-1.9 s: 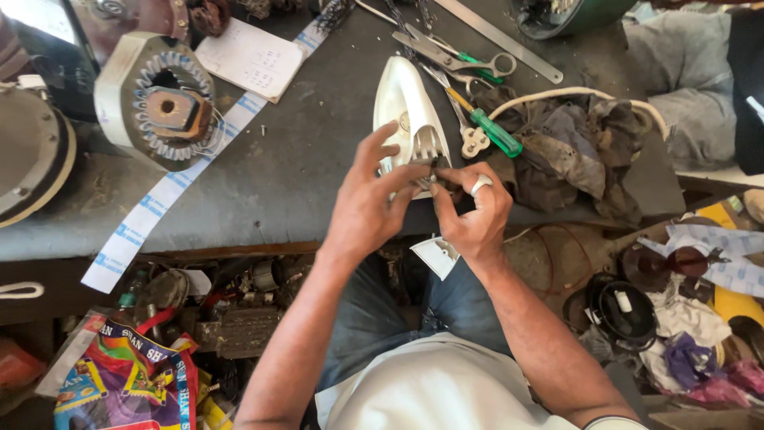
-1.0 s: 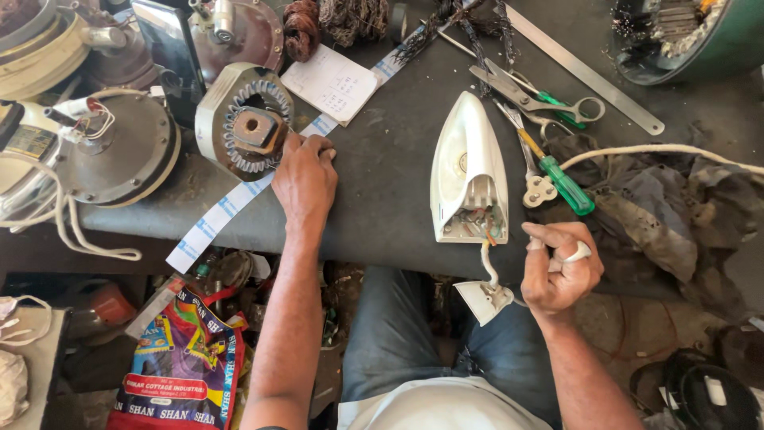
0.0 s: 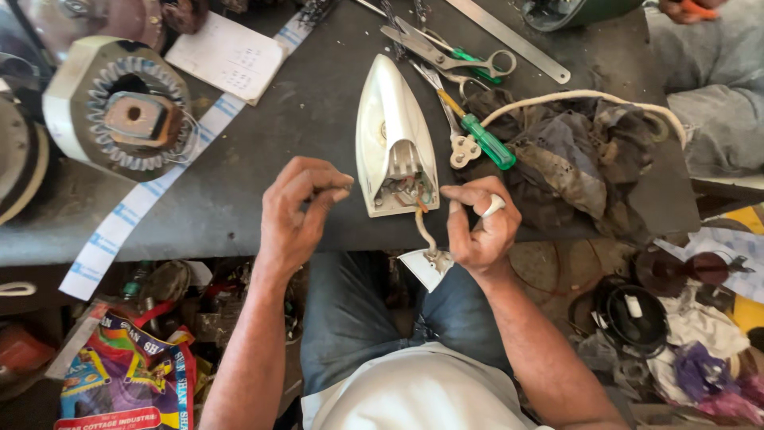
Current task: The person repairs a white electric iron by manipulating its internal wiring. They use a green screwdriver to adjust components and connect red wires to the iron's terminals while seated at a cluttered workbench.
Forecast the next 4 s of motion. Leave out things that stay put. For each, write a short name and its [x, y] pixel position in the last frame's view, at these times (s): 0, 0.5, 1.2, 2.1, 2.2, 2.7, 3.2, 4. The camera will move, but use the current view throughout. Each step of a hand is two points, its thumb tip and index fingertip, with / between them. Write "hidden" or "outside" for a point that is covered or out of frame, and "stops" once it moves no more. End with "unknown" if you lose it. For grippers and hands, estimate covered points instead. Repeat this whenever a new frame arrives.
small silver screw: [350, 186] [361, 185] hidden [309, 170] stops
left hand: [340, 189]/[346, 181] [361, 199]/[365, 189] [329, 156]/[329, 144] [345, 170]/[332, 144] [345, 170]/[331, 144] [361, 184]/[345, 152] [401, 195]/[409, 175] [398, 195]/[408, 176]
right hand: [458, 199]/[450, 190] [448, 206]/[443, 194] [407, 190]/[422, 183] [414, 190]/[420, 180] [414, 190]/[418, 181] [409, 190]/[422, 180] [415, 188]/[423, 187] [415, 191]/[422, 187]

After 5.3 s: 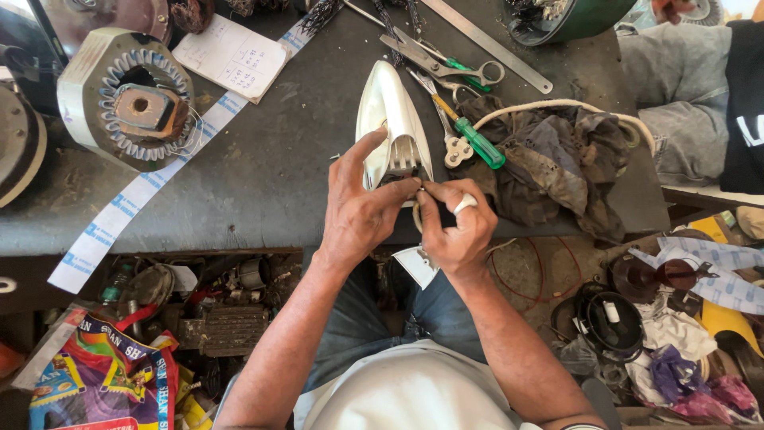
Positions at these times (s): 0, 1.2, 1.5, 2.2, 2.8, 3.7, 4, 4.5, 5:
left hand: [403, 196]/[415, 183] [307, 158]/[306, 150] [338, 163]/[337, 154] [409, 221]/[409, 205] [409, 214]/[404, 191] [407, 207]/[402, 182] [405, 206]/[401, 185] [407, 207]/[402, 182] [408, 208]/[407, 182]
right hand: [426, 191]/[428, 186] [464, 179]/[466, 173] [461, 183]/[463, 176] [429, 222]/[429, 211] [423, 195]/[426, 187] [422, 191]/[424, 181] [422, 189]/[425, 179] [418, 187]/[424, 181] [417, 184]/[422, 177]

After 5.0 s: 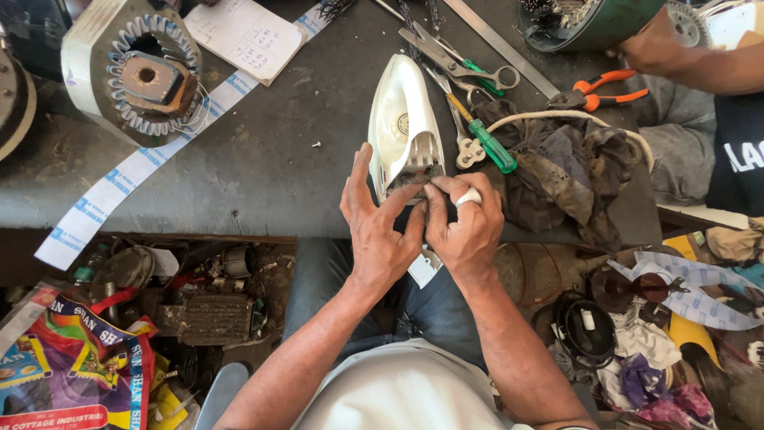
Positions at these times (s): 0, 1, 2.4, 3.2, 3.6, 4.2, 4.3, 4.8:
left hand: [418, 209]/[419, 183] [417, 199]/[416, 178] [392, 194]/[388, 180] [399, 192]/[409, 175] stops

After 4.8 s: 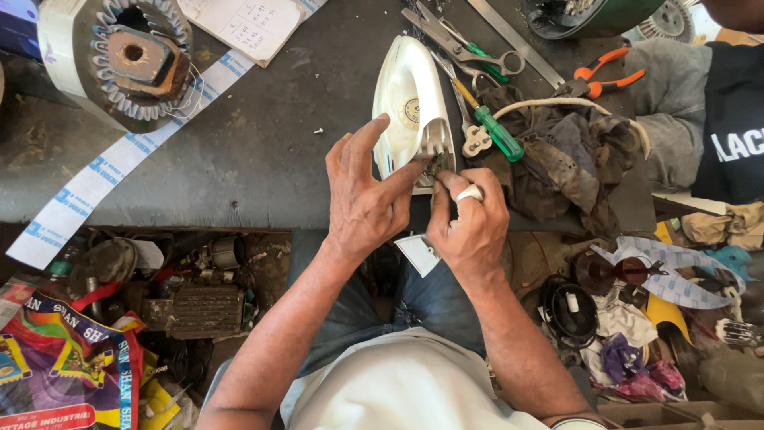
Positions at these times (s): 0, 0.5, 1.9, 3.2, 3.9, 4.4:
right hand: [439, 185]/[442, 173] [439, 186]/[440, 171] [440, 185]/[442, 174] [442, 185]/[442, 172] [438, 186]/[436, 169] [430, 200]/[434, 168]

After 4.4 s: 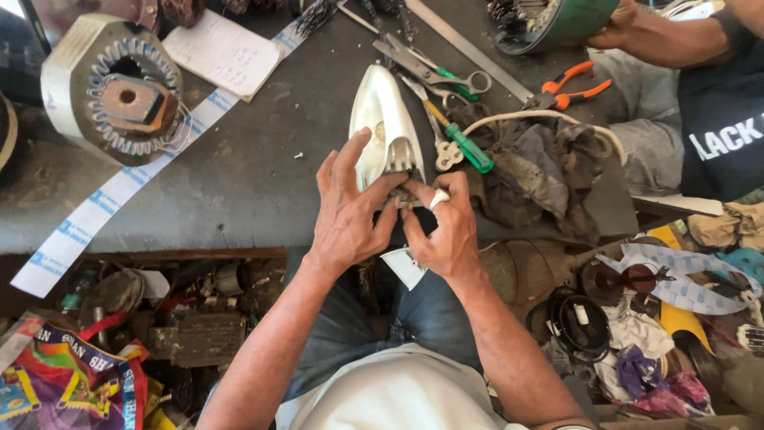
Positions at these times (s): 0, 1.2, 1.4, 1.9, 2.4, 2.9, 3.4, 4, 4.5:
green-handled screwdriver with yellow sleeve: [458, 136] [524, 104] [582, 93] [474, 116] [468, 110] [450, 120] [455, 119] [455, 108] [464, 102]
right hand: [408, 213]/[408, 182] [543, 102]/[561, 94] [597, 109]/[618, 84] [483, 100]/[515, 49] [471, 84]/[504, 44] [426, 127]/[457, 64] [417, 131]/[452, 56] [427, 115]/[454, 32] [442, 111]/[467, 28]

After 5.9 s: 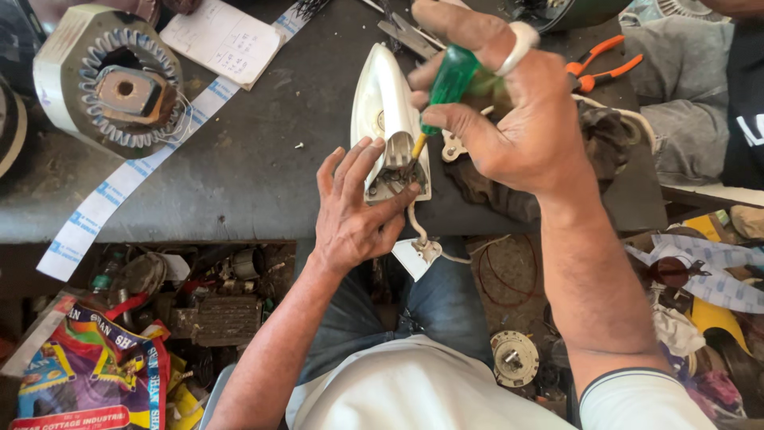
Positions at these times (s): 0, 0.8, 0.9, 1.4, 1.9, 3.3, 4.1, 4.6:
green-handled screwdriver with yellow sleeve: [442, 102] [419, 126] [420, 126] [446, 126] [442, 107] [427, 118] [433, 113] [442, 109]
left hand: [396, 214]/[414, 193] [396, 219]/[416, 199] [393, 213]/[418, 195] [392, 209]/[419, 185] [394, 209]/[421, 185] [391, 210]/[419, 188] [406, 210]/[390, 187] [405, 209]/[378, 183]
right hand: [421, 112]/[431, 19] [409, 143]/[414, 65] [413, 148]/[417, 70] [427, 144]/[445, 70] [427, 125]/[446, 49] [419, 119]/[435, 54] [470, 66]/[435, 63] [475, 65]/[443, 79]

